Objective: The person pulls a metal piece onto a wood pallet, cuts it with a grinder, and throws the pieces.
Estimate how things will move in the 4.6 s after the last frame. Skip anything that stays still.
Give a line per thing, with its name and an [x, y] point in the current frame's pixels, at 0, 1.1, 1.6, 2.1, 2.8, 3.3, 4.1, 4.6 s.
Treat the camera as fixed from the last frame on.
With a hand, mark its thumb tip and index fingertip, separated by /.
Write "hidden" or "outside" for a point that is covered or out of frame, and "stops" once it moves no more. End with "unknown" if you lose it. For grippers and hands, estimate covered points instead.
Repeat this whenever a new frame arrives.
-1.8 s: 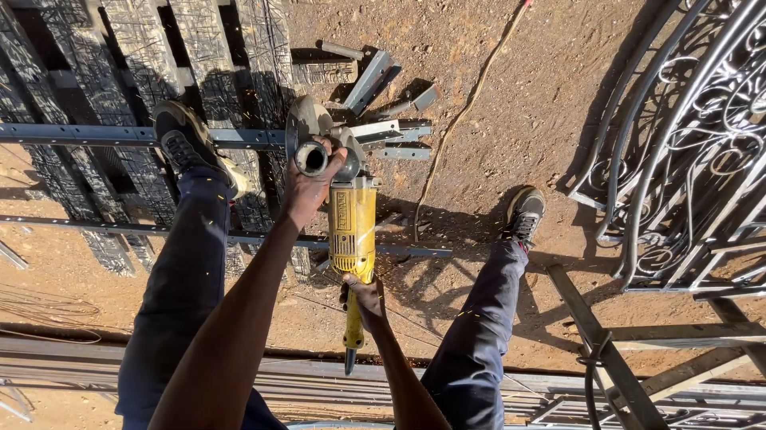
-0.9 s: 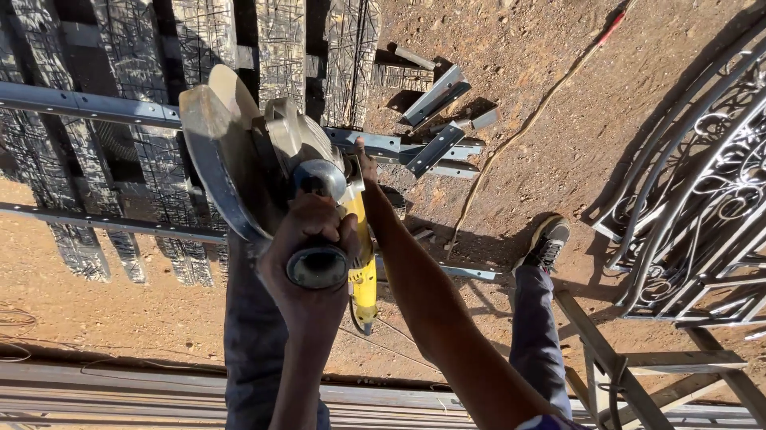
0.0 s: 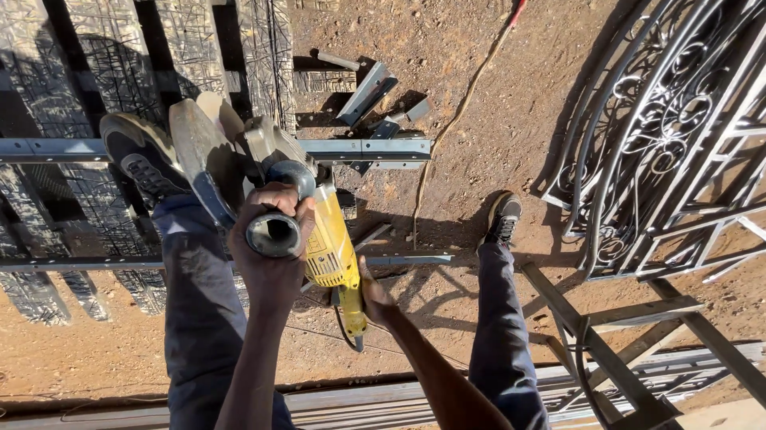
yellow angle grinder: [309, 221] [397, 249] [400, 245] [404, 238] [402, 245] [403, 246] [399, 234] [398, 245]
left hand: [309, 197]/[286, 214] [425, 199]/[410, 185] [423, 194]/[412, 185] [426, 189]/[411, 172] [418, 202]/[394, 179] [417, 199]/[390, 181] [409, 196]/[382, 171] [410, 200]/[392, 179]
right hand: [377, 272]/[357, 273] [384, 326]/[380, 332] [390, 320]/[385, 326] [390, 313]/[389, 321] [398, 317]/[394, 323] [399, 311]/[397, 317] [399, 299]/[394, 301] [390, 307]/[389, 311]

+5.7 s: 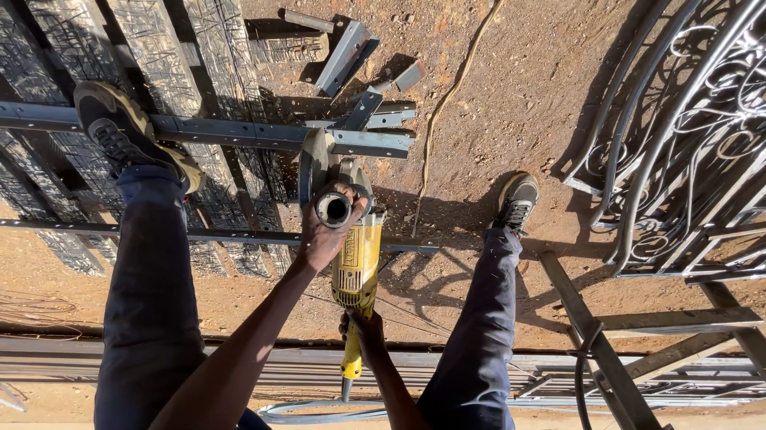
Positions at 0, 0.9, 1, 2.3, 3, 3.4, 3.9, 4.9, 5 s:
yellow angle grinder: [354, 248] [354, 243] [354, 240] [356, 241] [215, 219] [161, 194] [179, 198] [223, 201] [235, 207]
short metal angle piece: [361, 110] [361, 110] [361, 110] [361, 110] [361, 110] [365, 114] [407, 134] [405, 128] [399, 130]
left hand: [363, 210]/[349, 185] [358, 208]/[330, 182] [357, 203]/[340, 180] [362, 203]/[348, 197] [224, 247]/[201, 270] [196, 247]/[170, 270] [181, 255]/[153, 276] [228, 260]/[198, 282] [241, 260]/[207, 282]
right hand: [347, 309]/[347, 313] [345, 305]/[345, 310] [345, 303]/[345, 307] [344, 304]/[344, 307] [423, 201]/[413, 213] [364, 113]/[367, 132] [410, 137]/[406, 144] [402, 112]/[400, 121] [400, 115]/[395, 127]

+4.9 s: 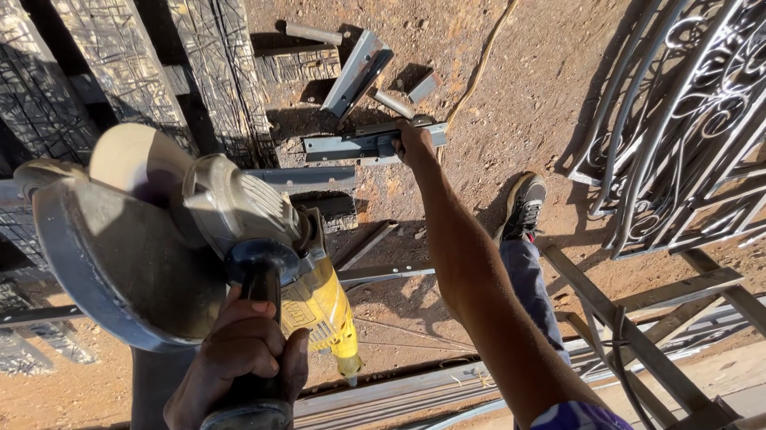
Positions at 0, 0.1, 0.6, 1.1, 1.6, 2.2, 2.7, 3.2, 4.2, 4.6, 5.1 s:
yellow angle grinder: [275, 251] [277, 256] [291, 280] [253, 315] [229, 256] [243, 260] [210, 272] [216, 267] [211, 353] [77, 396] outside
long perforated metal angle bar: [287, 180] [287, 180] [287, 180] [287, 180] [287, 180] [287, 180] [287, 180] [287, 180] [287, 180] [287, 180] outside
short metal angle piece: [405, 139] [399, 142] [465, 56] hidden hidden hidden hidden hidden hidden hidden hidden
short metal angle piece: [337, 147] [337, 147] [337, 147] [337, 147] [337, 147] [329, 161] [330, 106] [321, 109] outside hidden hidden
stacked short metal angle pieces: [357, 74] [357, 74] [357, 74] [357, 74] [357, 74] [357, 74] [351, 87] [350, 86] outside hidden hidden
left hand: [298, 330]/[265, 372] [298, 324]/[261, 364] [312, 310]/[276, 348] [288, 339]/[258, 379] [273, 335]/[245, 378] [283, 332]/[257, 381] [279, 333]/[247, 378] [272, 326]/[245, 369] [246, 362]/[219, 393] [138, 392]/outside [72, 396]/outside
right hand: [397, 123]/[395, 132] [395, 126]/[391, 139] [487, 47]/[481, 63] outside [402, 147]/[392, 146] [371, 142]/[363, 138] [368, 73]/[354, 66] [363, 78]/[348, 68] outside outside [301, 157]/[307, 127]

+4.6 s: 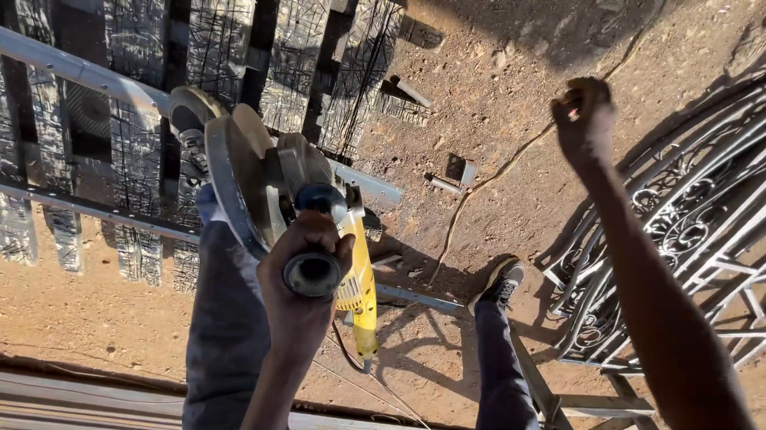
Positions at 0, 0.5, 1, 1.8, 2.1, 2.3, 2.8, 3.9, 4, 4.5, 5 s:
yellow angle grinder: [329, 227] [284, 214] [321, 160] [406, 262] [407, 273] [396, 268] [404, 264] [426, 250] [427, 252] [415, 248] [420, 244]
long perforated metal angle bar: [150, 99] [157, 99] [175, 90] [162, 88] stops
left hand: [352, 240]/[327, 257] [313, 229]/[286, 248] [373, 181]/[349, 202] [448, 214]/[438, 192] [452, 237]/[445, 221] [442, 233]/[420, 213] [446, 230]/[417, 204] [474, 217]/[467, 209] [471, 218]/[462, 208] [440, 219]/[430, 208] [452, 208]/[438, 193]
right hand: [558, 106]/[568, 88] [364, 175]/[376, 156] [423, 164]/[423, 152] [386, 351]/[362, 356] [365, 351]/[358, 341] [364, 353]/[364, 337] [375, 347]/[369, 336] [384, 322]/[384, 323] [387, 319]/[387, 320] [387, 314]/[386, 319] [389, 309]/[389, 312]

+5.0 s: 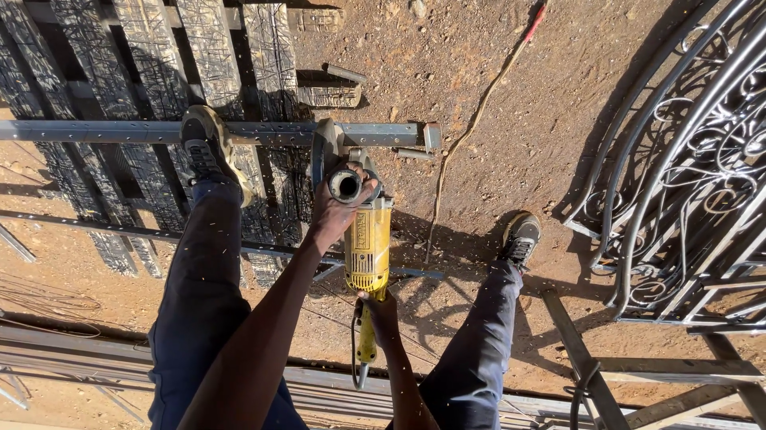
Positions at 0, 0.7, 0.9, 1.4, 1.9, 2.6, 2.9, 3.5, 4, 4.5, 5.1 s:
yellow angle grinder: [365, 227] [369, 226] [362, 235] [364, 228] [363, 225] [361, 224] [364, 225] [261, 237] [139, 215] [141, 183] [215, 248]
left hand: [371, 190]/[355, 178] [369, 188]/[358, 184] [377, 188]/[363, 184] [370, 193]/[356, 192] [374, 189]/[358, 187] [370, 181]/[356, 178] [372, 181]/[358, 174] [233, 161]/[207, 144] [82, 59]/[79, 48] [88, 39]/[63, 23] [200, 187]/[182, 163]
right hand: [356, 290]/[364, 292] [358, 290]/[364, 292] [354, 290]/[360, 290] [354, 286]/[359, 286] [353, 284]/[360, 283] [354, 281]/[361, 282] [354, 286]/[361, 288] [305, 305]/[299, 308] [164, 297]/[196, 295] [187, 266]/[203, 268] [244, 315]/[214, 318]

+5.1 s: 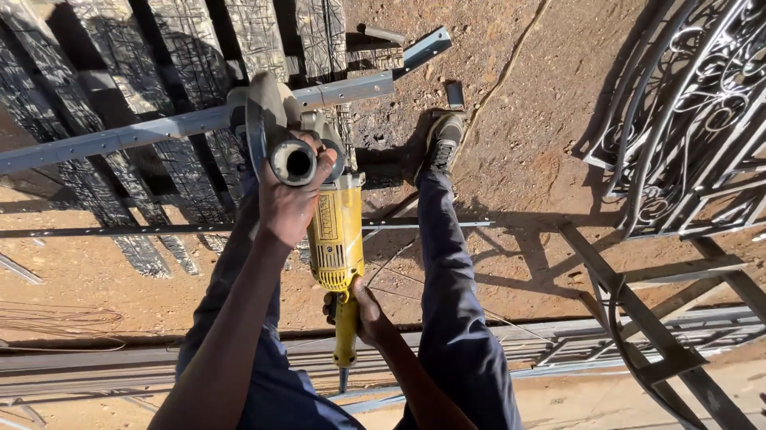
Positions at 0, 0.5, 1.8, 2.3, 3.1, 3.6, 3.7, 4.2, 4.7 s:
yellow angle grinder: [332, 215] [344, 190] [353, 189] [351, 183] [355, 176] [353, 152] [355, 161] [355, 171] [353, 165]
left hand: [329, 155]/[301, 135] [335, 135]/[314, 114] [355, 137]/[341, 125] [356, 135]/[342, 121] [359, 130]/[335, 108] [356, 100]/[342, 97] [356, 108]/[342, 104] [348, 141]/[338, 117] [356, 127]/[340, 110]
right hand: [358, 274]/[323, 283] [352, 258]/[353, 261] [359, 261]/[362, 261] [356, 256]/[360, 255] [359, 246]/[363, 246] [357, 226]/[363, 227] [358, 230]/[365, 231] stops

